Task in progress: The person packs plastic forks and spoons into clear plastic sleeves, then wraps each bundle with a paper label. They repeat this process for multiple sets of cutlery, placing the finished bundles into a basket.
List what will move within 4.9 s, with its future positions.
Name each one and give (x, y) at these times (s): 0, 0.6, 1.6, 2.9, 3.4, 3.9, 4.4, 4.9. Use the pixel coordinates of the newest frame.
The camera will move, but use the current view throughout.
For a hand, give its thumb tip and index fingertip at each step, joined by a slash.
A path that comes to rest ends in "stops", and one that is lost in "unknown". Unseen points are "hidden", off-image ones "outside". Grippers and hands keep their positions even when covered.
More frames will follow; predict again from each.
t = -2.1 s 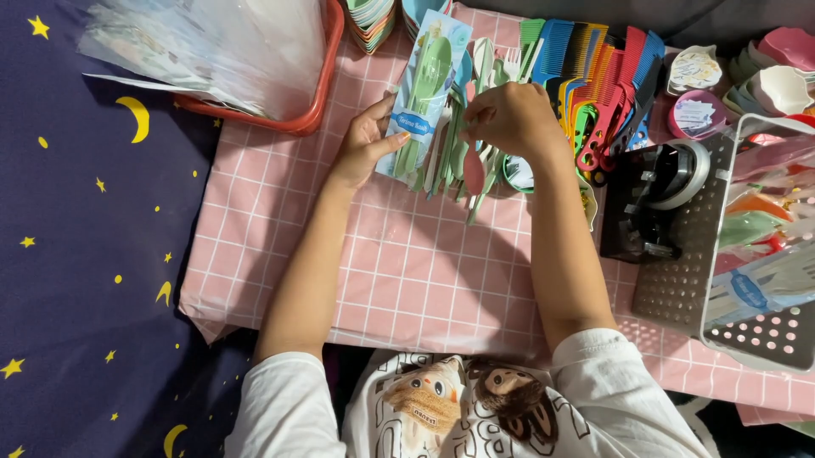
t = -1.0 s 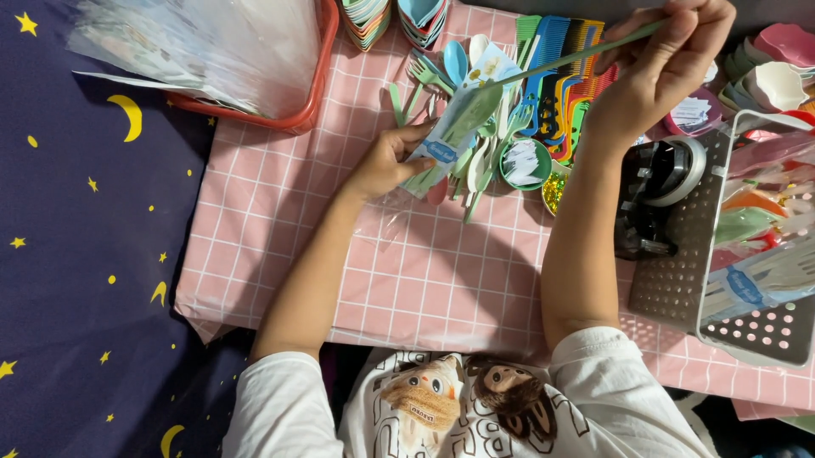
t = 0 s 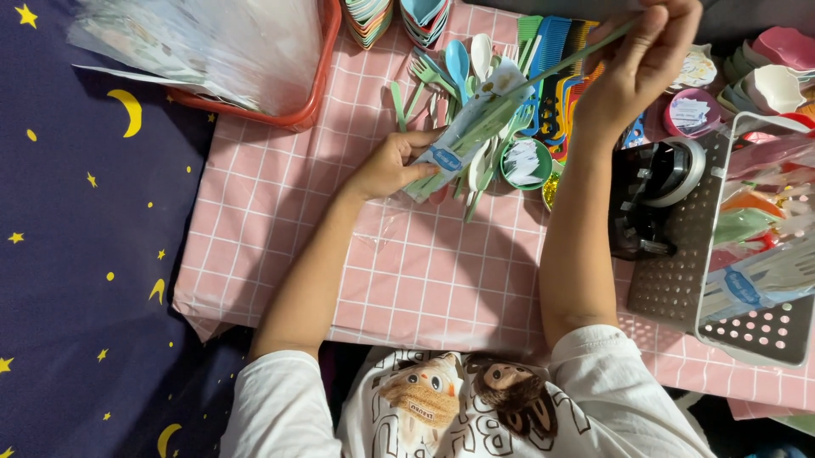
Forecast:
green cutlery set on blue card in clear sleeve: (463, 130) (460, 124) (452, 117) (450, 105) (458, 88) (494, 91) (478, 137) (482, 135)
green plastic chopstick: (558, 67) (487, 91) (456, 111) hidden hidden hidden hidden hidden
left hand: (443, 172)/(454, 138) (439, 166)/(448, 130) (437, 157)/(442, 114) (438, 150)/(437, 109) (455, 104)/(454, 68) (503, 87)/(509, 64) (501, 79)/(513, 28) (499, 61)/(484, 49)
right hand: (663, 13)/(637, 14) (527, 29)/(531, 40) (474, 66)/(467, 63) (470, 81)/(484, 17) (480, 58)/outside (536, 51)/outside (516, 78)/(523, 65) (529, 63)/(517, 50)

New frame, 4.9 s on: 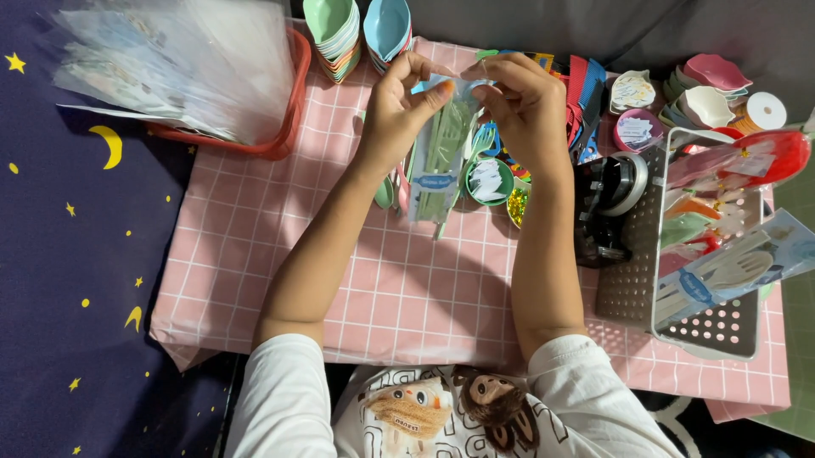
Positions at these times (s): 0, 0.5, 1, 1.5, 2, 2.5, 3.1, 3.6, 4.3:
green cutlery set on blue card in clear sleeve: (442, 150) (434, 140) (456, 110) (456, 127) (456, 132) (453, 131) (455, 114) (454, 127) (456, 127)
left hand: (450, 86)/(438, 77) (419, 64)/(417, 74) (468, 128)/(469, 86) (461, 141)/(475, 116) (462, 131)/(479, 115) (460, 129)/(478, 109) (461, 120)/(474, 106) (463, 121)/(475, 114) (465, 120)/(479, 111)
right hand: (476, 87)/(465, 77) (449, 117)/(450, 70) (478, 84)/(498, 50) (487, 106)/(490, 75) (481, 94)/(497, 60) (478, 91)/(480, 85) (489, 90)/(499, 94) (476, 102)/(491, 82) (487, 91)/(493, 69)

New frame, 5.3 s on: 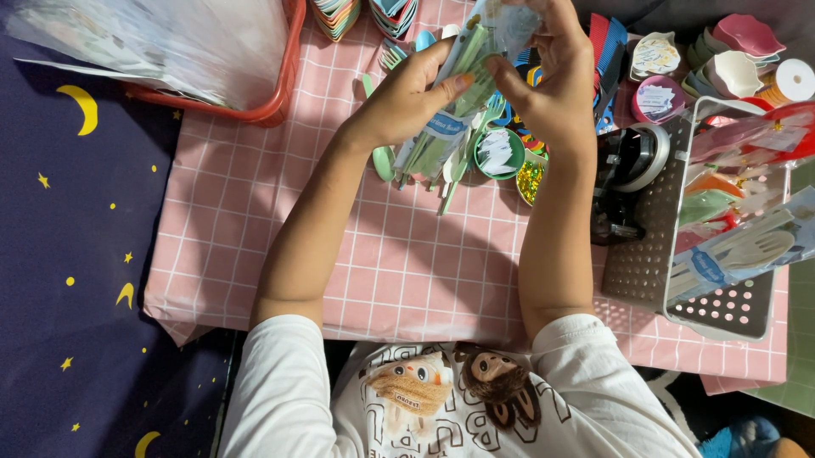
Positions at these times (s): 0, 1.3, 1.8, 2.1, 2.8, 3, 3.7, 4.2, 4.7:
green cutlery set on blue card in clear sleeve: (461, 89) (464, 92) (461, 80) (466, 80) (469, 86) (471, 85) (472, 94) (473, 105) (473, 122)
left hand: (474, 76)/(491, 55) (469, 92)/(483, 84) (468, 80)/(476, 80) (470, 85)/(481, 76) (474, 90)/(485, 82) (473, 90)/(478, 92) (470, 60)/(472, 1) (457, 53)/(469, 13) (471, 61)/(448, 5)
right hand: (487, 53)/(504, 4) (540, 22)/(529, 32) (540, 15)/(531, 36) (555, 15)/(543, 11) (536, 18)/(536, 16) (561, 0)/(537, 40) (525, 13)/outside (513, 26)/(521, 16) (509, 49)/(511, 41)

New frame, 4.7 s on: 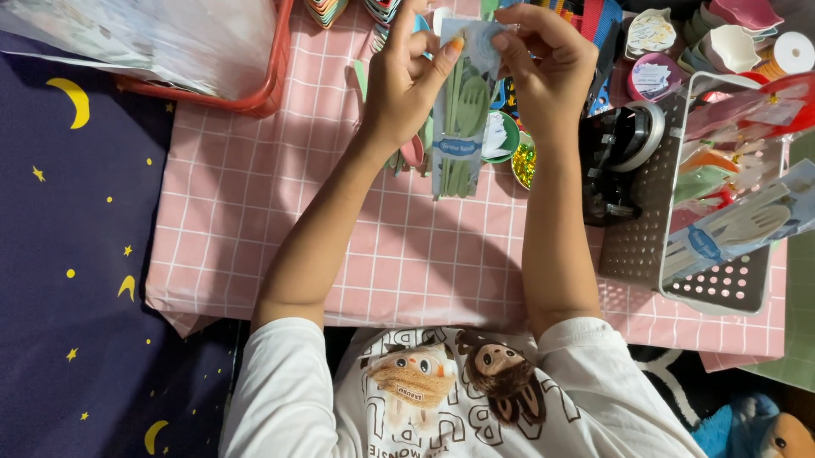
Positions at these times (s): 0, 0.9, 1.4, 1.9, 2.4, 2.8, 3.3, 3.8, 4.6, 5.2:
green cutlery set on blue card in clear sleeve: (462, 108) (471, 188) (460, 197) (464, 200) (463, 205) (458, 198) (458, 196) (458, 193) (468, 188) (456, 176)
left hand: (458, 44)/outside (468, 140)/(469, 153) (442, 127)/(463, 123) (454, 131)/(460, 125) (455, 136)/(466, 134) (446, 132)/(457, 126) (446, 125)/(456, 124) (450, 125)/(446, 134) (481, 155)/(482, 128) (447, 121)/(443, 140)
right hand: (496, 31)/(499, 22) (499, 124)/(499, 116) (508, 145)/(494, 130) (510, 142)/(496, 131) (504, 148)/(491, 136) (509, 137)/(493, 134) (493, 139)/(493, 140) (493, 140)/(496, 147) (484, 150)/(482, 132) (432, 171)/(437, 149)

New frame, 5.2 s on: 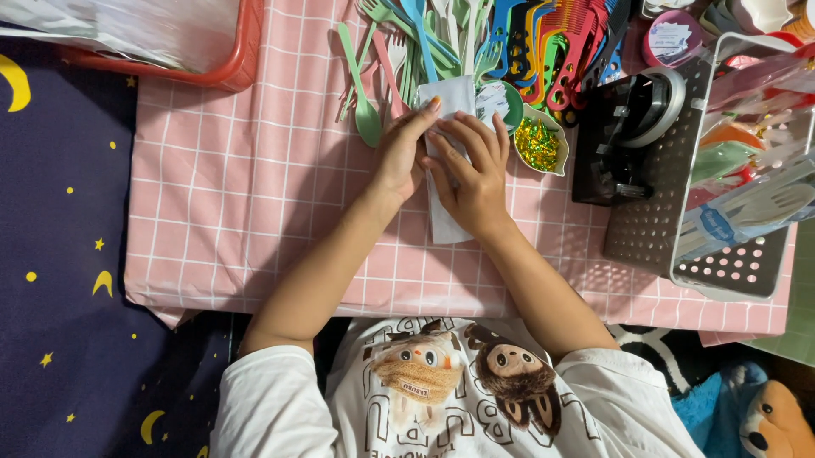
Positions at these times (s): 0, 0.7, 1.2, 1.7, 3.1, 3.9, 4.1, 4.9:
green cutlery set on blue card in clear sleeve: (448, 160) (451, 150) (452, 155) (448, 158) (464, 161) (469, 169) stops
gray perforated plastic basket: (709, 165) (709, 165) (709, 165) (769, 171) (751, 172) stops
left hand: (438, 98)/(434, 120) (438, 94)/(429, 128) (440, 98)/(429, 132) (437, 101)/(429, 133) (456, 106)/(432, 140) (468, 111)/(460, 140) stops
right hand: (423, 156)/(428, 132) (534, 197)/(528, 193) (594, 222)/(590, 220) (625, 215)/(626, 214) (640, 180)/(629, 178) (499, 149)/(504, 136) (499, 138)/(506, 128) (474, 124)/(480, 127)

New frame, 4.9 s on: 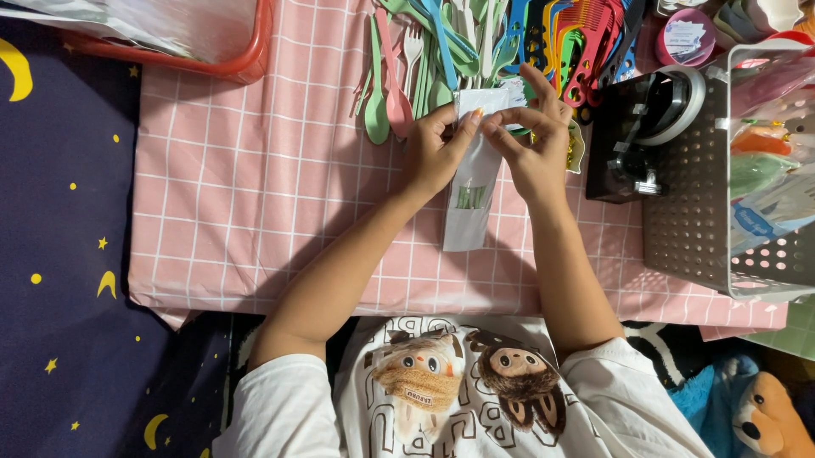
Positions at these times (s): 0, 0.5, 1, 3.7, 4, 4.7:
green cutlery set on blue card in clear sleeve: (474, 169) (472, 171) (475, 172) hidden (805, 219) (805, 219)
left hand: (478, 116)/(471, 138) (477, 114)/(466, 139) (476, 117)/(458, 147) (467, 136)/(470, 84) (470, 126)/(469, 74) outside
right hand: (481, 123)/(487, 126) (481, 127)/(482, 125) (481, 128)/(504, 87) unknown

